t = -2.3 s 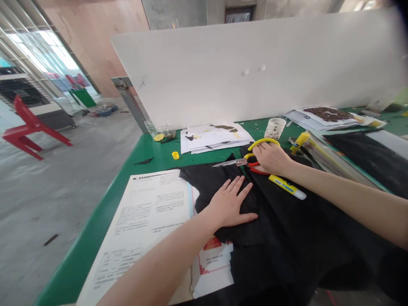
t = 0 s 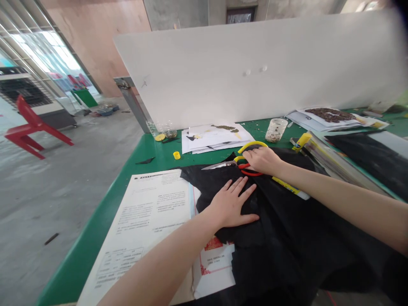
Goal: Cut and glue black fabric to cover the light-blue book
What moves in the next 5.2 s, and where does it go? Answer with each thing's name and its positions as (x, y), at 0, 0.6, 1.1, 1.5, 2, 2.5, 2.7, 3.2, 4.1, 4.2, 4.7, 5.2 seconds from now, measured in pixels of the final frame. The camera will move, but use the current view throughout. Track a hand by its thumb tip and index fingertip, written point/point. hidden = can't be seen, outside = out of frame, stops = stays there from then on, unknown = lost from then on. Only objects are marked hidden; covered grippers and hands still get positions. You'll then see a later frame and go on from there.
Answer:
scissors with red and yellow handles: (237, 162) (236, 162) (232, 162) (228, 162) (228, 163) (227, 163) (225, 163) (223, 164) (222, 164) (222, 163) (216, 164) (217, 165)
right hand: (244, 163)/(248, 157) (245, 164)/(248, 155) (238, 163)/(242, 152) (237, 162)/(236, 153) (238, 165)/(238, 156) (237, 163)/(238, 155) (232, 167)/(236, 155) (229, 167)/(232, 155) (232, 159)/(232, 155) (230, 160)/(231, 152) (222, 160)/(223, 153) (224, 167)/(228, 159)

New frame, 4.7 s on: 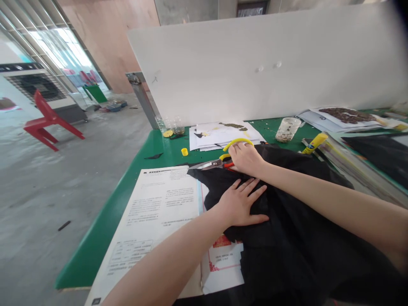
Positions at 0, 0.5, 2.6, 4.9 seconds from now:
scissors with red and yellow handles: (224, 162) (225, 163) (282, 122) outside
large black fabric sheet: (295, 229) (295, 229) (300, 224) (325, 239)
larger black fabric offcut: hidden hidden (219, 182) (161, 152)
left hand: (271, 221)/(267, 187) (270, 221)/(267, 187) (254, 198)/(263, 187) outside/(269, 247)
right hand: (231, 158)/(233, 151) (233, 166)/(237, 157) (266, 127)/(280, 139) outside/(386, 304)

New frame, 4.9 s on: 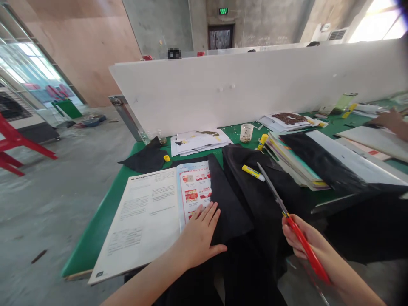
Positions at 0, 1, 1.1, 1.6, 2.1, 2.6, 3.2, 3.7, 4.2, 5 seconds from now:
scissors with red and yellow handles: (289, 218) outside outside outside outside (269, 297) (269, 297) (266, 298) (259, 279) (257, 281)
large black fabric sheet: (255, 200) (261, 220) (261, 221) (261, 222) (261, 221) (261, 220) (260, 219) stops
left hand: (227, 249)/(223, 212) (218, 243)/(222, 240) (218, 243)/(222, 240) (218, 245)/(222, 241) (218, 250)/(225, 242) (217, 251)/(224, 244) (218, 249)/(224, 244) stops
right hand: (278, 226)/(282, 226) outside outside outside (274, 305)/outside (266, 290)/outside (261, 290)/outside (263, 302)/outside (258, 277)/(255, 305) (253, 269)/outside

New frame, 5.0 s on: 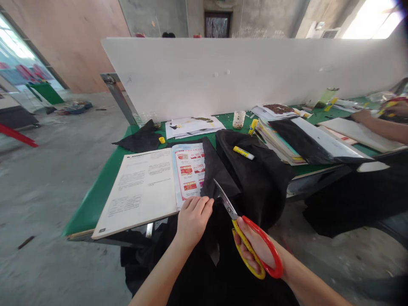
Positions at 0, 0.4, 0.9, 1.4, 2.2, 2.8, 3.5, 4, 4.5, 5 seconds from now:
scissors with red and yellow handles: (241, 224) (241, 223) (238, 218) (238, 217) (235, 214) (236, 215) (232, 206) (230, 205) (230, 204) (227, 199)
right hand: (238, 215)/(238, 243) (237, 216)/(238, 241) (233, 214)/(235, 234) (233, 210)/(237, 234) (231, 206)/(234, 233) (235, 212)/(230, 233) (230, 202)/(227, 224) (226, 198)/(228, 222) (229, 197)/(225, 220) (228, 190)/(223, 215)

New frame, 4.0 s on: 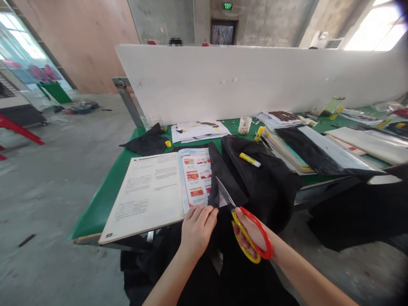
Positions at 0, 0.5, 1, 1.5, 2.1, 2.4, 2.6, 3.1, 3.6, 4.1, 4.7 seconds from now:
scissors with red and yellow handles: (238, 214) (238, 213) (236, 208) (237, 207) (235, 202) (234, 202) (234, 202) (232, 200) (234, 204) (264, 218) (267, 196)
large black fabric sheet: (251, 186) (251, 187) (252, 186) (252, 186) (252, 185) (252, 185) (252, 185) (252, 184) (261, 182) stops
small black fabric scrap: hidden hidden hidden hidden hidden hidden hidden (211, 196) (210, 198) (189, 184) (192, 136)
left hand: (214, 215)/(218, 210) (213, 213)/(217, 208) (213, 213)/(218, 210) (210, 212)/(216, 209) (213, 216)/(218, 212) (212, 217)/(217, 213) (212, 216)/(217, 213) (211, 216)/(216, 213) (206, 214)/(211, 211) (179, 193)/(182, 194) (187, 136)/(189, 136)
right hand: (235, 208)/(236, 233) (238, 206)/(233, 229) (237, 199)/(232, 225) (237, 199)/(233, 222) (232, 195)/(233, 219) (233, 195)/(233, 217) (233, 195)/(231, 217) (229, 192)/(232, 215) (232, 197)/(232, 221) (264, 219)/(263, 237) (260, 200)/(268, 209)

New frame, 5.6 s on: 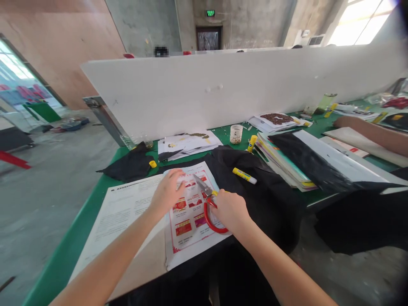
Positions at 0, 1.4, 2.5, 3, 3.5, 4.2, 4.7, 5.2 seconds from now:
large black fabric sheet: (263, 200) (263, 200) (269, 181) (268, 189) (267, 201) stops
smartphone: hidden hidden (285, 118) (273, 124) (250, 135) (115, 247) (78, 234) hidden
left hand: (183, 180)/(186, 174) (181, 302)/(190, 284) (211, 269)/(220, 259) (227, 250)/(237, 244) (188, 221)/(194, 205) (101, 250)/(113, 233) (76, 229)/(83, 227) unknown
right hand: (214, 204)/(219, 201) (247, 153)/(252, 157) (288, 117)/(294, 122) unknown

